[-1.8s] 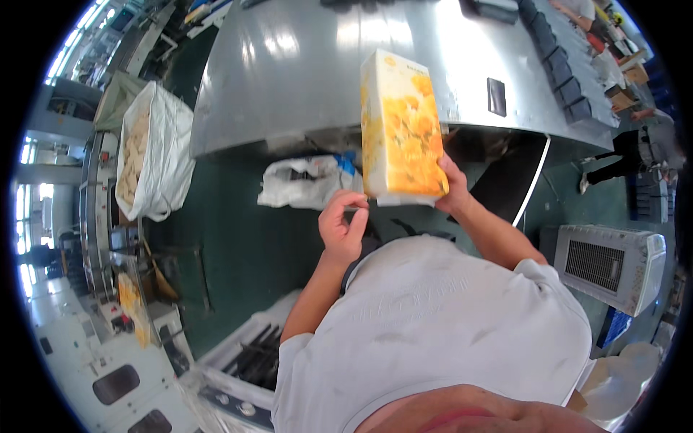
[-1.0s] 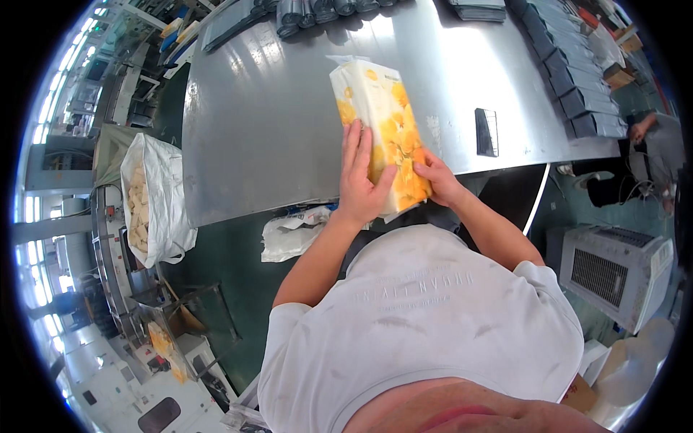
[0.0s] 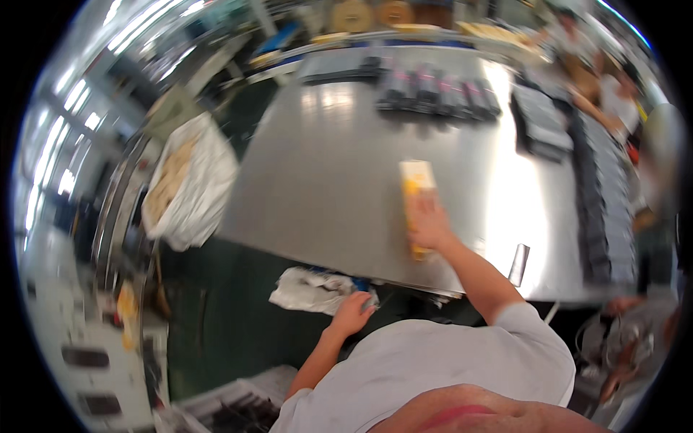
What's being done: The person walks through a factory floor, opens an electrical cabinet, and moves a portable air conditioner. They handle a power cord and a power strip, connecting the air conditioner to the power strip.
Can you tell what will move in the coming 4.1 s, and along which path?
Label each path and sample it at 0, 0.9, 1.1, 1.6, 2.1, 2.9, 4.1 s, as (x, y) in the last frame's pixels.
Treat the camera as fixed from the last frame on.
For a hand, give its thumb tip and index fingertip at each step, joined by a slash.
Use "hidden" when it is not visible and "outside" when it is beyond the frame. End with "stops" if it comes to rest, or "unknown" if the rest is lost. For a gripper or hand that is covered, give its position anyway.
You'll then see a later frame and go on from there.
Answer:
yellow floral tissue pack: (419, 206) (289, 307) (268, 293) (179, 257) (135, 295) (174, 260) (174, 260)
left hand: (370, 308)/(366, 297) (111, 407)/(103, 405) unknown
right hand: (412, 231)/(416, 195) (282, 307)/(287, 283) (261, 292)/(262, 270) (183, 263)/(175, 245) (131, 286)/(133, 284) (98, 322)/(97, 322) (104, 418)/(101, 418)

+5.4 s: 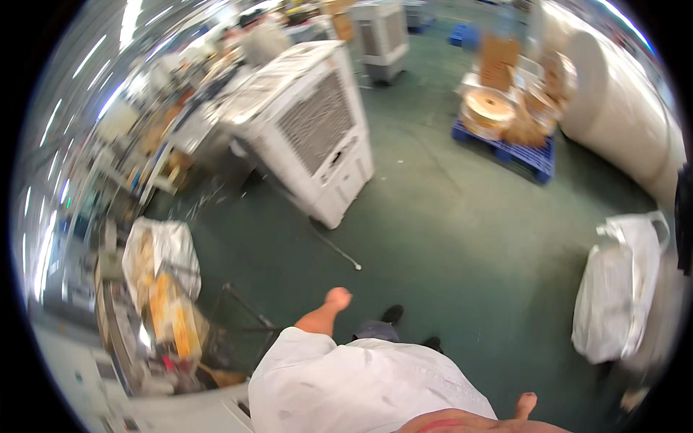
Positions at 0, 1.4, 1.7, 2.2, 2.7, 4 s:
metal tool with coiled black cable: hidden hidden (169, 395) (169, 395) (169, 393) (139, 368)
left hand: (350, 296)/(348, 297) (171, 387)/(172, 387) (137, 384)/(136, 386) (148, 391)/(148, 393) (157, 387)/(158, 386) (124, 354)/(117, 345)
right hand: (526, 398)/(523, 395) (271, 247)/(272, 249) (249, 273)/(249, 274) (243, 318)/(246, 318) (231, 312)/(234, 311) (128, 359)/(121, 353)

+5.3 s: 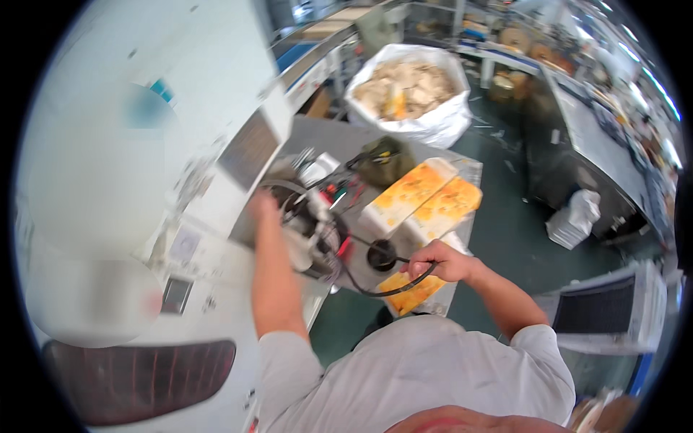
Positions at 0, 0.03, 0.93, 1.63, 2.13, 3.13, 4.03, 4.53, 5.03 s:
metal tool with coiled black cable: (357, 258) (360, 252) (319, 230) (321, 226) (323, 234) (430, 159) (609, 303) (589, 359) (583, 386)
white canvas tool bag: (301, 227) (299, 230) (294, 225) (287, 227) (297, 235) (313, 229) (315, 222) (314, 217) (326, 216)
left hand: (263, 186)/(267, 187) (262, 183)/(267, 185) (294, 184)/(302, 188) (289, 167)/(288, 174) (295, 168)/(291, 179) (275, 198)/(271, 198) (333, 182)/(322, 168) (299, 215)/(293, 211) (350, 216)/(341, 211)
right hand: (414, 266)/(417, 272) (417, 261)/(419, 267) (315, 211)/(302, 188) (326, 229)/(318, 227) (347, 261)/(342, 254) (513, 125)/(498, 131) (638, 306)/(642, 300) (619, 365)/(622, 360) (605, 398)/(608, 394)

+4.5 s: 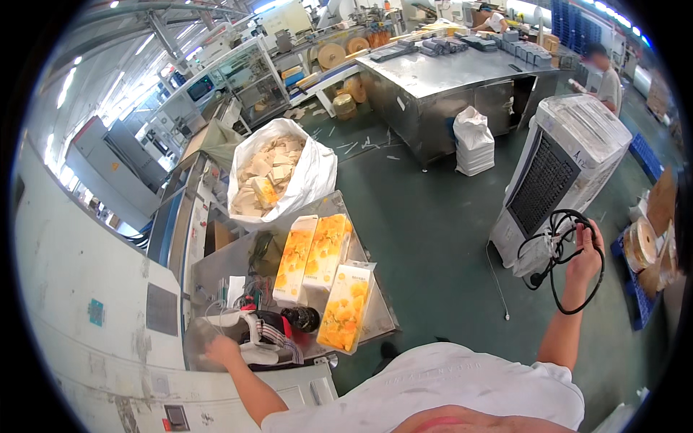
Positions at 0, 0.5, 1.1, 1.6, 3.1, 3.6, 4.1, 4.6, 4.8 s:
metal tool with coiled black cable: (556, 254) (586, 271) (603, 342) (620, 356) (660, 202) (656, 174) (648, 170) (655, 199) (658, 220)
left hand: (224, 343)/(220, 343) (252, 324)/(249, 324) (518, 308)/(529, 283) (602, 356)/(616, 335) (656, 200)/(655, 195) (651, 170)/(651, 166) (647, 175)/(641, 170) (656, 201)/(653, 202) (659, 220)/(657, 222)
right hand: (588, 229)/(588, 221) (613, 258)/(615, 251) (610, 336)/(614, 336) (630, 362)/(634, 359) (665, 208)/(665, 201) (659, 177)/(661, 177) (650, 167)/(651, 165) (654, 191)/(653, 188) (656, 214)/(655, 210)

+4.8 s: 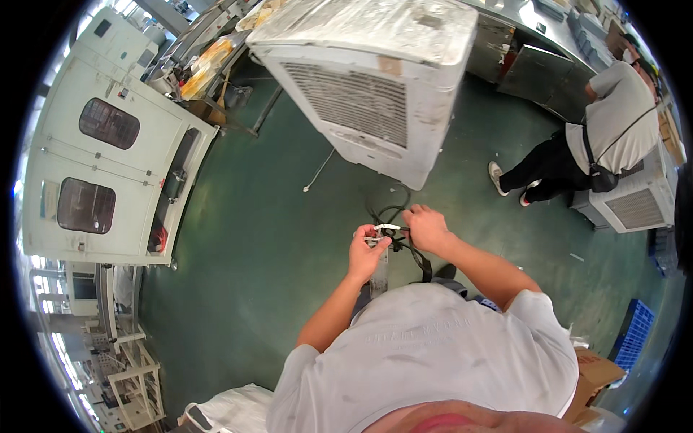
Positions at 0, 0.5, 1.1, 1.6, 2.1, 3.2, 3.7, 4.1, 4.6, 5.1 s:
metal tool with coiled black cable: (391, 238) (245, 241) (156, 190) (142, 126) (136, 64) (161, 66) (160, 56) (172, 30) hidden hidden
white power cord with plug: (319, 170) (319, 170) (319, 170) (319, 170) (319, 170) (319, 170) (319, 170) (319, 170) (319, 170) (325, 19)
left hand: (390, 240)/(378, 230) (279, 251)/(263, 233) (172, 200)/(164, 197) (151, 135)/(146, 132) (141, 69)/(137, 69) (165, 70)/(161, 73) (159, 64)/(156, 65) (191, 32)/(197, 25) (243, 11)/(254, 6) outside
right hand: (409, 233)/(412, 221) (285, 246)/(284, 236) (206, 164)/(207, 162) (248, 124)/(250, 124) (264, 101)/(266, 102) (225, 89)/(227, 90) (232, 96)/(235, 98) (257, 75)/(261, 77) (285, 52)/(291, 54) (320, 12)/(323, 14)

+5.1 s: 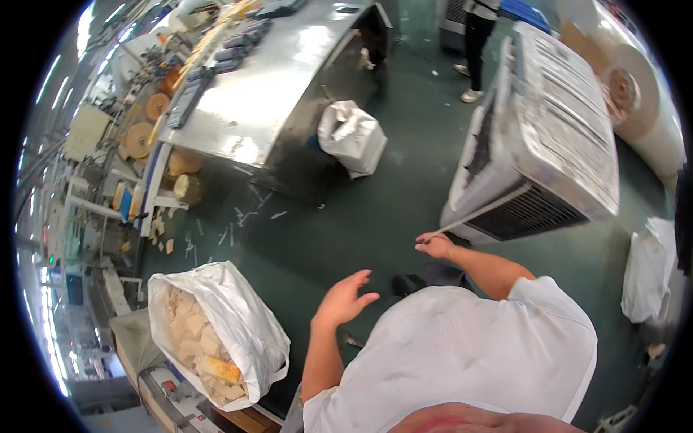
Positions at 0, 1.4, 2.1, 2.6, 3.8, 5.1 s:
white portable air conditioner: (536, 146) (536, 146) (541, 133) (539, 83) outside outside
white power cord with plug: (476, 214) (442, 10) (522, 53) (512, 22) (480, 4) outside
left hand: (377, 296)/(368, 272) (423, 2)/(428, 2) (518, 3)/(528, 12) outside/(523, 7) outside outside
right hand: (417, 241)/(418, 237) (467, 18)/(488, 29) (542, 178)/(537, 195) unknown

